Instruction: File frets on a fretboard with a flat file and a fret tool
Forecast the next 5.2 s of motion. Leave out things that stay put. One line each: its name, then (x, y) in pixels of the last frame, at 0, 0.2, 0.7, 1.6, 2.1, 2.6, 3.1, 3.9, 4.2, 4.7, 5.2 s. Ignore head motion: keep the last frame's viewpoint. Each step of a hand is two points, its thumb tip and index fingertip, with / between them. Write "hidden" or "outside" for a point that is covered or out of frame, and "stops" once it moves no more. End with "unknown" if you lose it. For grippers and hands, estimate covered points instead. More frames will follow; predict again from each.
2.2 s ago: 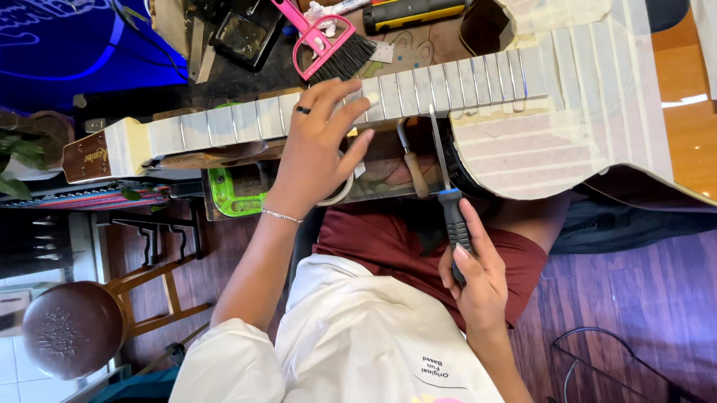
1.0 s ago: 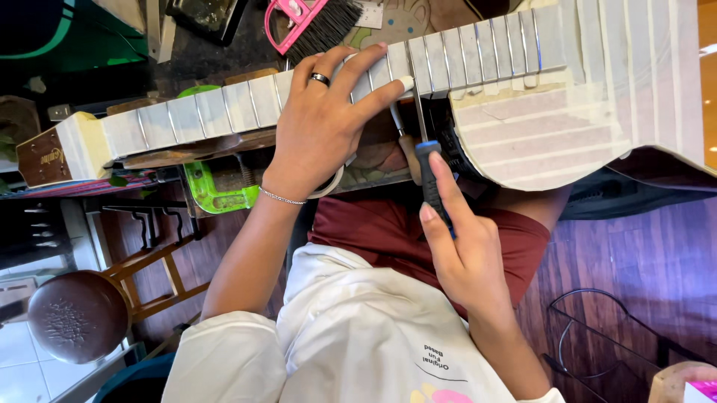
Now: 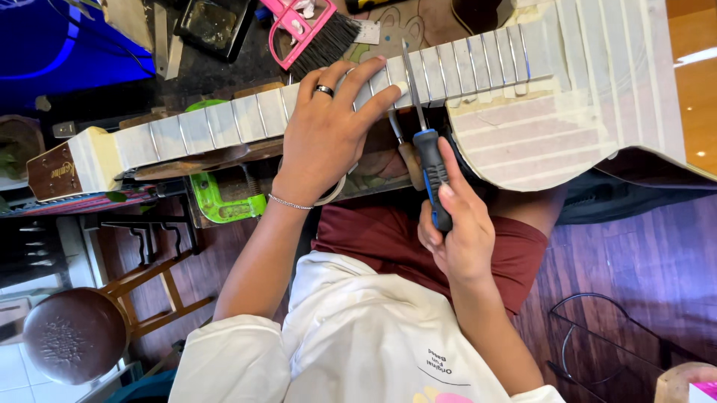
file with black and blue handle: (425, 137) (434, 170) (422, 128) (445, 129) (427, 182) (419, 133) (426, 155) (426, 164) (428, 114) (434, 171) (419, 186)
left hand: (362, 108)/(393, 91) (360, 115)/(393, 92) (359, 115)/(393, 93) (377, 110)/(381, 78) (356, 110)/(394, 96) (361, 111)/(392, 97) (359, 114)/(395, 101) (360, 119)/(394, 99) (366, 109)/(391, 90) (376, 121)/(365, 64) (359, 119)/(380, 100)
right hand: (444, 187)/(443, 140) (452, 222)/(450, 172) (440, 179)/(438, 132) (438, 199)/(457, 143) (428, 233)/(430, 199) (418, 190)/(425, 147) (427, 214)/(434, 172) (428, 222)/(435, 179) (432, 173)/(442, 128) (441, 230)/(452, 178) (430, 241)/(437, 192)

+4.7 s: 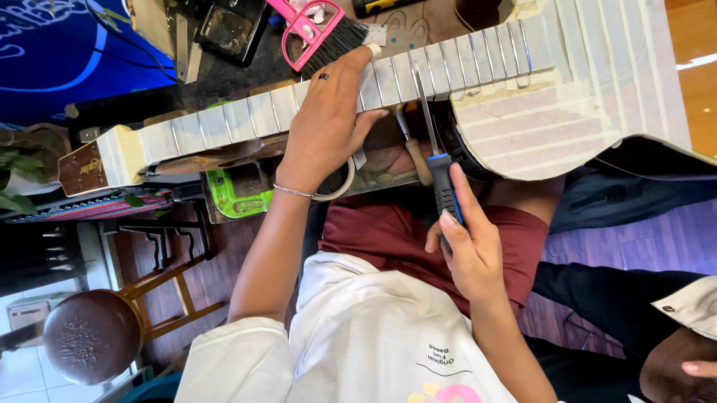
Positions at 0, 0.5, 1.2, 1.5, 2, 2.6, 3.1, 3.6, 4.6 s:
file with black and blue handle: (438, 160) (423, 175) (420, 168) (411, 128) (414, 132) (411, 127) (411, 128) (413, 121) (413, 117)
left hand: (382, 113)/(371, 57) (366, 110)/(386, 91) (364, 106)/(384, 86) (366, 104)/(384, 87) (363, 105)/(385, 84) (362, 105)/(382, 87) (360, 109)/(381, 86) (361, 107)/(381, 80) (365, 113)/(378, 80)
right hand: (445, 216)/(456, 166) (434, 228)/(441, 181) (427, 222)/(434, 176) (419, 183)/(424, 135) (422, 188)/(425, 140) (422, 182)/(424, 132) (421, 182)/(423, 133) (432, 168)/(427, 127) (424, 172)/(428, 123)

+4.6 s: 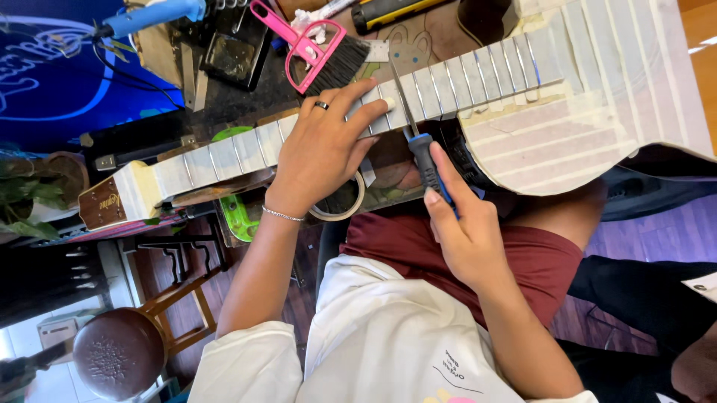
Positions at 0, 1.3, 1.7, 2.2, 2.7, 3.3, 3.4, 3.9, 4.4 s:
file with black and blue handle: (419, 141) (412, 146) (417, 152) (411, 139) (412, 147) (417, 169) (407, 136) (411, 140) (433, 127)
right hand: (434, 196)/(434, 145) (414, 203)/(421, 157) (420, 206)/(427, 161) (413, 196)/(420, 147) (415, 204)/(423, 158) (423, 227)/(417, 182) (413, 190)/(408, 146) (414, 195)/(415, 150) (433, 188)/(445, 141)

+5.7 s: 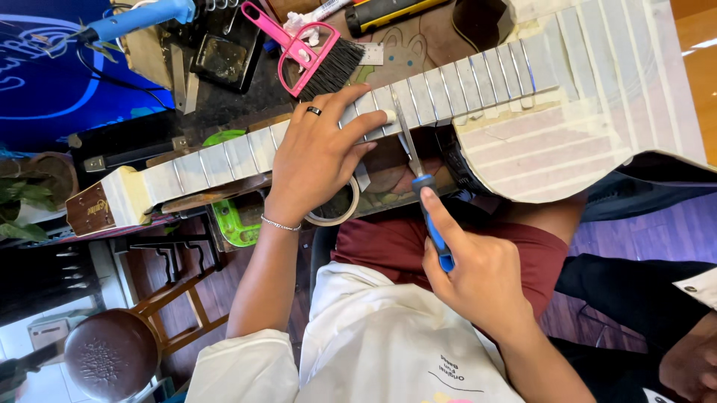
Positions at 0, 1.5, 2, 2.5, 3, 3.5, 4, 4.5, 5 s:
file with black and blue handle: (422, 182) (424, 187) (416, 162) (415, 151) (432, 135) (429, 198) (415, 150) (418, 176) (422, 229)
left hand: (368, 140)/(381, 117) (368, 139)/(381, 116) (366, 140)/(381, 116) (366, 139)/(380, 118) (372, 144)/(373, 99) (372, 145)/(374, 110) (373, 145)/(357, 83) (377, 131)/(364, 87) (384, 141)/(361, 93)
right hand: (433, 240)/(428, 194) (436, 243)/(427, 198) (430, 223)/(416, 176) (425, 213)/(415, 164) (439, 202)/(447, 146) (439, 250)/(437, 209) (420, 207)/(424, 159) (423, 233)/(433, 187) (431, 268)/(442, 241)

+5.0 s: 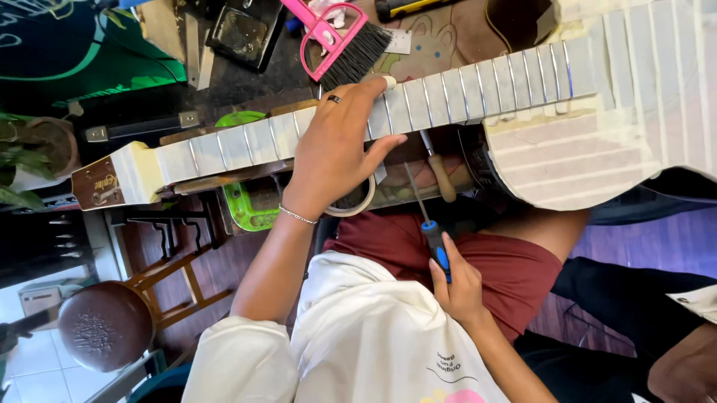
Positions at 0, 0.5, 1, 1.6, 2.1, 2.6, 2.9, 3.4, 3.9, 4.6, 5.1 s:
file with black and blue handle: (428, 225) (446, 201) (432, 206) (425, 168) (427, 177) (428, 172) (425, 166) (425, 165) (425, 169) (431, 167) (430, 174)
left hand: (404, 138)/(385, 86) (378, 139)/(382, 117) (354, 135)/(395, 123) (352, 136)/(394, 120) (372, 132)/(392, 117) (375, 133)/(393, 113) (374, 132)/(395, 112) (373, 132)/(396, 112) stops
right hand: (434, 264)/(447, 238) (452, 256)/(465, 214) (444, 261)/(449, 214) (431, 226)/(438, 180) (435, 236)/(441, 189) (437, 230)/(442, 183) (430, 222)/(434, 177) (429, 222)/(433, 175) (429, 226)/(431, 181) (445, 222)/(446, 174) (449, 226)/(445, 177)

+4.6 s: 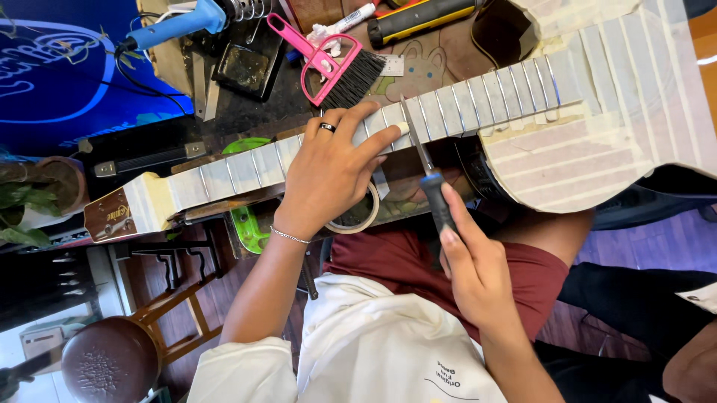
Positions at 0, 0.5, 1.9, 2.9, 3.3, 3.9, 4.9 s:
file with black and blue handle: (432, 181) (431, 188) (427, 176) (435, 210) (435, 193) (435, 206) (424, 197)
right hand: (450, 234)/(447, 187) (454, 237)/(447, 191) (440, 231)/(439, 182) (448, 270)/(450, 221) (458, 242)/(450, 195) (458, 255)/(451, 210) (426, 241)/(428, 209)

